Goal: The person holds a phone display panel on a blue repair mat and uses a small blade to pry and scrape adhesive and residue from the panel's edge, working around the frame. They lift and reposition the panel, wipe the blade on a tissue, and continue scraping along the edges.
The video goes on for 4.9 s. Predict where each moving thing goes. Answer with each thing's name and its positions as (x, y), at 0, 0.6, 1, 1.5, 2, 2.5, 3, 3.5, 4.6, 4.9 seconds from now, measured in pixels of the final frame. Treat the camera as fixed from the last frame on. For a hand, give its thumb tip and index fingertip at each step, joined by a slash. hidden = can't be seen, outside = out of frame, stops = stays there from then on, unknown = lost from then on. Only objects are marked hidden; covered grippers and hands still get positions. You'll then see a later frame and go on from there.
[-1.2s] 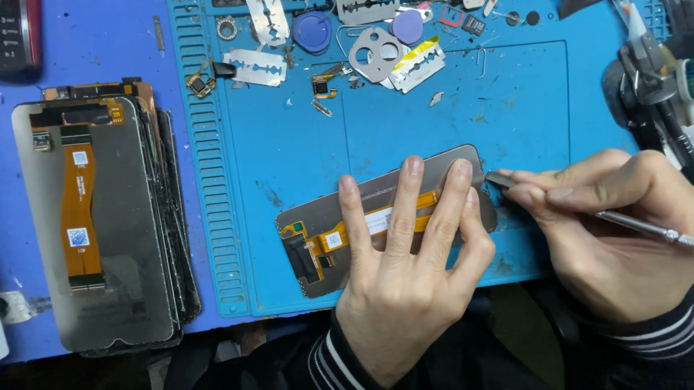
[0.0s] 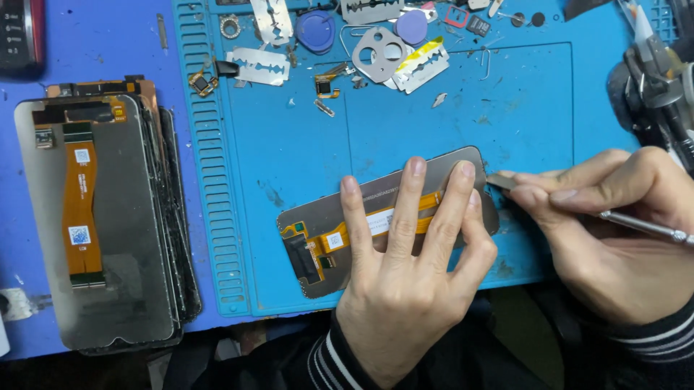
metal-handled craft knife: (605, 213) (603, 216) (603, 220) (606, 219) (605, 220) (605, 213) (604, 204) (601, 199) (605, 216) (603, 214)
right hand: (521, 197)/(591, 201) (523, 202)/(590, 211) (522, 207)/(588, 212) (524, 205)/(594, 211) (521, 202)/(589, 216) (522, 196)/(588, 205) (527, 195)/(588, 200) (522, 190)/(585, 187) (523, 201)/(588, 207) (524, 205)/(590, 209)

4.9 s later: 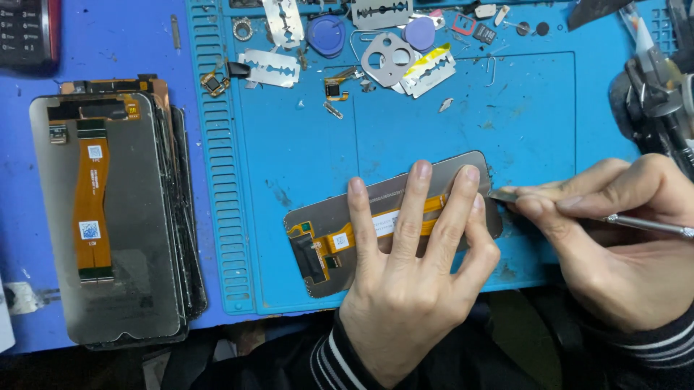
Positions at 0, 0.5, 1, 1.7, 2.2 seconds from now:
metal-handled craft knife: (608, 218) (612, 194) (600, 187) (593, 188) (647, 207)
right hand: (529, 209)/(595, 213) (523, 181)/(590, 203) (515, 170)/(586, 188) (507, 166)/(570, 190) (570, 189)/(577, 200)

